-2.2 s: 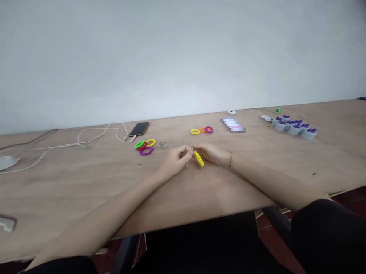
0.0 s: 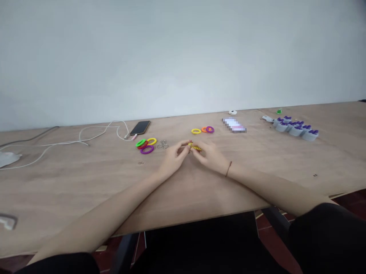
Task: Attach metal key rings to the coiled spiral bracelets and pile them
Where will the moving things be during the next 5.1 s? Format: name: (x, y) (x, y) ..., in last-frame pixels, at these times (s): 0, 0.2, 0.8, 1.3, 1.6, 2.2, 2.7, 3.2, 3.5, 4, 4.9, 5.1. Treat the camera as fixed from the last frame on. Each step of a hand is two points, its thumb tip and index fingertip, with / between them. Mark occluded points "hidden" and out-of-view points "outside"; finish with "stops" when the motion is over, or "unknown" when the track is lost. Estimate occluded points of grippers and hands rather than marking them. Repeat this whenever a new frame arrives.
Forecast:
left hand: (190, 147)/(192, 142) (190, 147)/(193, 145) (193, 151)/(194, 148) (190, 151)/(191, 147) (192, 150)/(193, 145) (194, 152)/(194, 145) (195, 152)/(195, 148) (195, 152)/(194, 148) (196, 153)/(196, 149) (191, 146)/(193, 145) stops
right hand: (194, 150)/(191, 152) (195, 144)/(191, 145) (196, 153)/(194, 150) (195, 148)/(194, 149) (194, 150)/(193, 150) (196, 147)/(196, 149) (198, 150)/(195, 149) (195, 148)/(195, 150) (196, 152)/(196, 152) (197, 146)/(197, 148) stops

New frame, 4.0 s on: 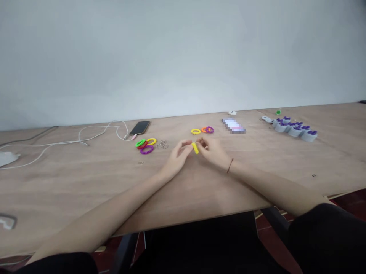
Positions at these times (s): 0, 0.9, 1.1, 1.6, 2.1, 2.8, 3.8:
yellow coiled bracelet: (195, 148) (190, 151) (190, 151) (182, 147) (149, 141) (152, 141) (152, 141)
left hand: (191, 146)/(193, 145) (190, 146)/(191, 147) (189, 147)/(190, 146) (183, 141)/(184, 140) (147, 136)/(148, 136) (149, 139)/(153, 139) (183, 153)/(188, 153)
right hand: (196, 146)/(197, 148) (194, 143)/(196, 145) (194, 143)/(197, 145) (194, 145)/(195, 146) (172, 143)/(170, 144) (166, 141)/(164, 144) (194, 137)/(195, 136)

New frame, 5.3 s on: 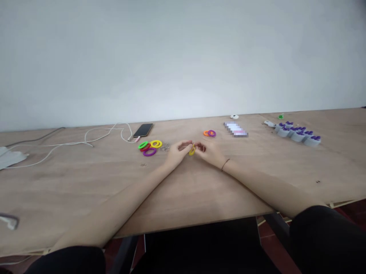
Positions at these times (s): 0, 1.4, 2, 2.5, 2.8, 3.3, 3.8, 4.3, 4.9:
yellow coiled bracelet: (192, 151) (192, 150) (201, 153) (202, 155) (203, 150) (201, 148) (202, 149) (199, 154) (200, 154)
left hand: (193, 146)/(193, 143) (190, 147)/(190, 149) (195, 149)/(195, 156) (195, 156)/(193, 160) (195, 154)/(192, 159) (194, 152)/(194, 155) (193, 148)/(193, 152) (195, 149)/(196, 147) (197, 152)/(197, 148)

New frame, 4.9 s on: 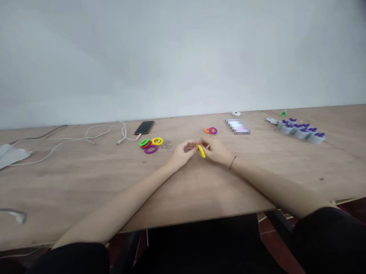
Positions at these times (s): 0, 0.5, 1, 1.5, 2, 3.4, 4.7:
yellow coiled bracelet: (201, 151) (201, 148) (201, 149) (201, 146) (202, 147) (202, 143) (200, 138)
left hand: (198, 149)/(198, 145) (195, 148)/(195, 146) (199, 148)/(198, 146) (195, 150)/(195, 148) (199, 148)/(196, 145) (197, 148)/(197, 146) (193, 142)/(197, 142)

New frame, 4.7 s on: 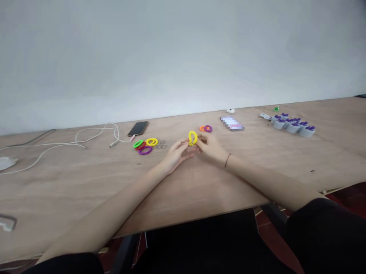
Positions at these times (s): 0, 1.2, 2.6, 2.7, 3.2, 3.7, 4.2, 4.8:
yellow coiled bracelet: (193, 138) (188, 149) (143, 141) stops
purple coiled bracelet: (208, 128) (208, 128) (208, 128) (208, 128) (208, 128) (208, 129) (206, 129) (199, 139)
right hand: (194, 141)/(192, 142) (195, 140)/(196, 143) (164, 141)/(164, 144) (169, 139)/(167, 141) (215, 130)/(217, 127) (211, 130)/(212, 130) (210, 132)/(209, 129) (204, 138)/(202, 138)

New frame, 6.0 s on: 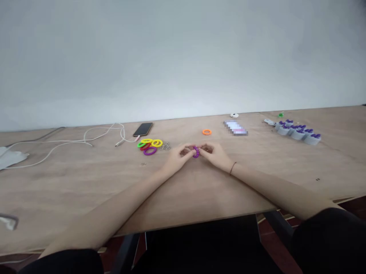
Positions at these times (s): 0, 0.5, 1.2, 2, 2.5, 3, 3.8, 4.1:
left hand: (195, 151)/(197, 147) (194, 149)/(194, 150) (194, 148)/(194, 155) (196, 149)/(198, 153) (198, 152)/(197, 155) (198, 151)/(197, 155) (194, 152)/(194, 158) (193, 153)/(193, 158)

